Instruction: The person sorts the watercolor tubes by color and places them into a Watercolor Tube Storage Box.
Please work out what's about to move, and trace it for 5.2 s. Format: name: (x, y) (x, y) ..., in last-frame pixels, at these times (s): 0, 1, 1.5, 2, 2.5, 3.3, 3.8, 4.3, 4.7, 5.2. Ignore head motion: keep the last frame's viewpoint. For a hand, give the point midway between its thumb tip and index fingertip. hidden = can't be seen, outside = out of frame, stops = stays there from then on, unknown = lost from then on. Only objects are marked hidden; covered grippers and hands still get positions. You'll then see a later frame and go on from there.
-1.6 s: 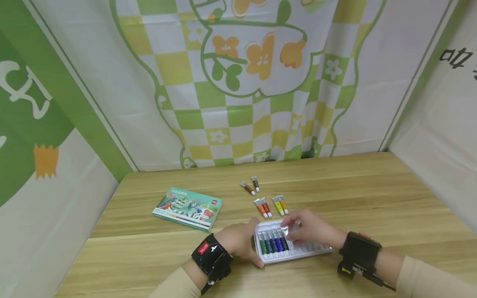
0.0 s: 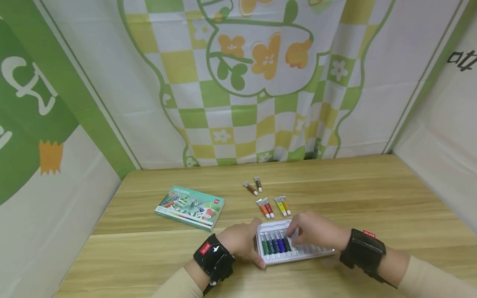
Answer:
ochre paint tube: (286, 205) (286, 206) (285, 205) (285, 205) (288, 205) (298, 235) (297, 240) stops
right hand: (281, 239) (275, 200) (274, 198) (272, 200) (275, 198) (285, 224) (285, 231) (285, 233) (288, 240) (288, 242)

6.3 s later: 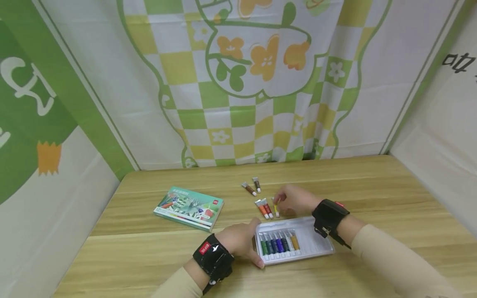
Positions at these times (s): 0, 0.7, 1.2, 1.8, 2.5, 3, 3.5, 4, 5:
lemon yellow paint tube: (277, 208) (275, 207) (276, 205) (278, 206) (297, 221) (303, 233) (303, 238) stops
right hand: (270, 205) (264, 201) (263, 201) (265, 201) (283, 215) (289, 223) (288, 229) (286, 233) (289, 239)

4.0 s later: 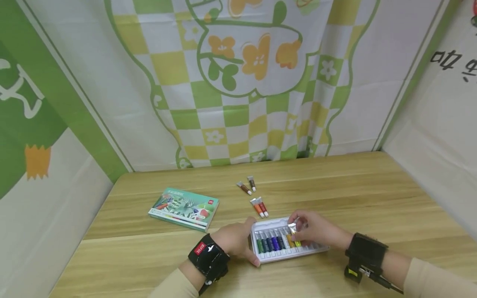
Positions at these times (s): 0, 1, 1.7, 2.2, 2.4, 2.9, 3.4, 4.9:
dark brown paint tube: (252, 183) (252, 183) (252, 183) (252, 183) (252, 183) (252, 183) (251, 185) (277, 189)
right hand: (281, 231) (284, 237) (284, 235) (276, 219) (266, 210) (251, 186) (246, 181) (266, 184)

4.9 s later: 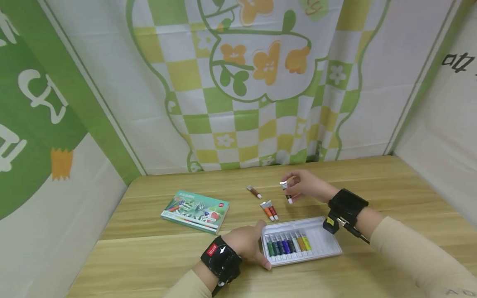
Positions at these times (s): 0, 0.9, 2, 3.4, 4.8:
dark brown paint tube: (287, 192) (311, 237) (312, 240) (305, 241) (305, 241)
left hand: (262, 244) (263, 244) (262, 244) (253, 226) (248, 188)
right hand: (276, 187) (299, 231) (303, 240) (312, 233) (311, 233)

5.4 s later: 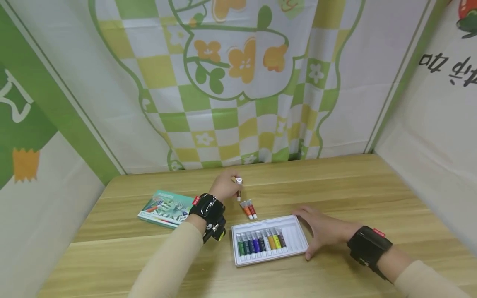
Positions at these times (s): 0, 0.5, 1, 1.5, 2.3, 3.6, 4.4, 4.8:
reddish brown paint tube: (238, 190) (274, 211) (287, 232) (289, 237) hidden (286, 240) stops
left hand: (237, 185) (269, 205) (283, 223) (285, 232) (282, 238) (259, 216) (234, 205) (241, 206)

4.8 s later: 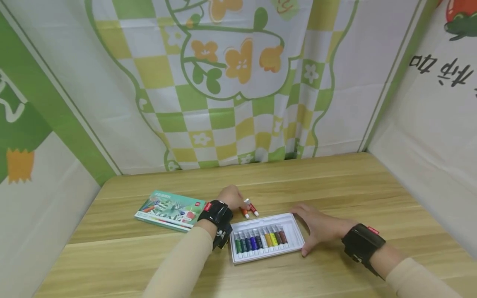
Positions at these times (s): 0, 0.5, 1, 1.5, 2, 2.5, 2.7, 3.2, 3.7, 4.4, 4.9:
orange paint tube: (244, 212) (238, 212) (237, 201) (272, 207) (286, 227) (287, 233) stops
left hand: (238, 205) (236, 202) (234, 192) (266, 199) (280, 217) (282, 224) (281, 224) (280, 232) (278, 235) (273, 224) (251, 208)

